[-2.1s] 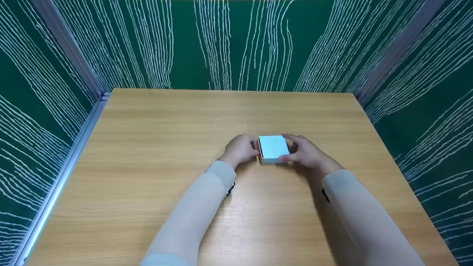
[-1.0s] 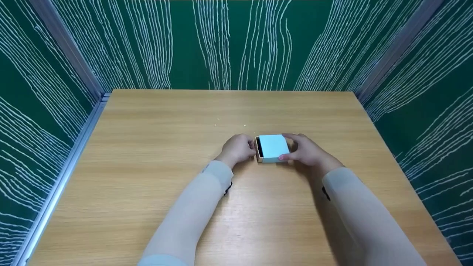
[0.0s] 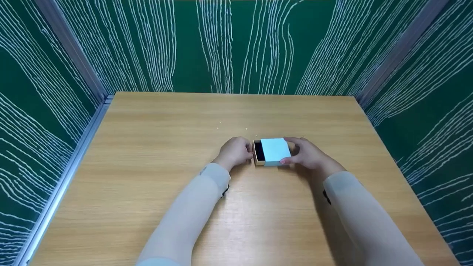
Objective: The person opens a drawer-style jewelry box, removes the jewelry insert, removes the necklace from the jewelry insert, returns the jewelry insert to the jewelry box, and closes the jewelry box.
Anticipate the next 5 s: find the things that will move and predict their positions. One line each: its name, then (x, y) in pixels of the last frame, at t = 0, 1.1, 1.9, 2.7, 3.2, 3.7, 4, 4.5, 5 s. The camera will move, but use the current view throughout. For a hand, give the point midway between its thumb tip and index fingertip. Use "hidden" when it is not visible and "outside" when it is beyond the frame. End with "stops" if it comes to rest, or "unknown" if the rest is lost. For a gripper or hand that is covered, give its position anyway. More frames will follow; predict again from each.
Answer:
left hand: (260, 154) (257, 155) (254, 154) (251, 154) (249, 154) (249, 154) (248, 155) (248, 155) (253, 148)

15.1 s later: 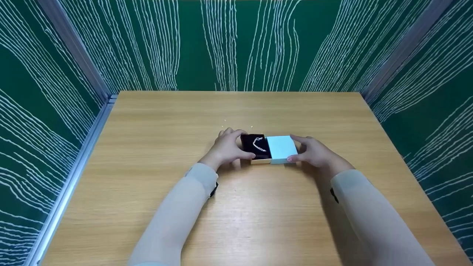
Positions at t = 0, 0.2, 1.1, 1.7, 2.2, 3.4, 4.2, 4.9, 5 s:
right hand: (296, 145) (297, 145) (297, 144) (297, 143) (291, 134) (277, 138) stops

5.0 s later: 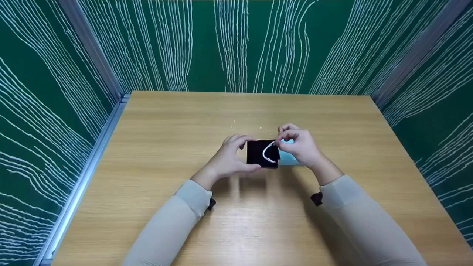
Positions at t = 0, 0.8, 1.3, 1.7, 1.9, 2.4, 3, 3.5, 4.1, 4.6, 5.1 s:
black velvet jewelry insert: (262, 154) (261, 154) (259, 153) (257, 152) (256, 153) (253, 153) (248, 151) (244, 149) (242, 150) (241, 152) (238, 152)
silver necklace: (265, 151) (264, 152) (265, 150) (266, 151) (267, 152) (268, 155) (266, 154) (269, 154) (273, 153) stops
left hand: (268, 153) (269, 152) (265, 153) (263, 152) (264, 153) (260, 153) (255, 152) (252, 150) (250, 151) (248, 152) (245, 152)
right hand: (285, 141) (284, 143) (286, 141) (289, 140) (293, 139) (298, 135) (302, 136) (307, 141) (315, 139) (319, 137) (324, 133)

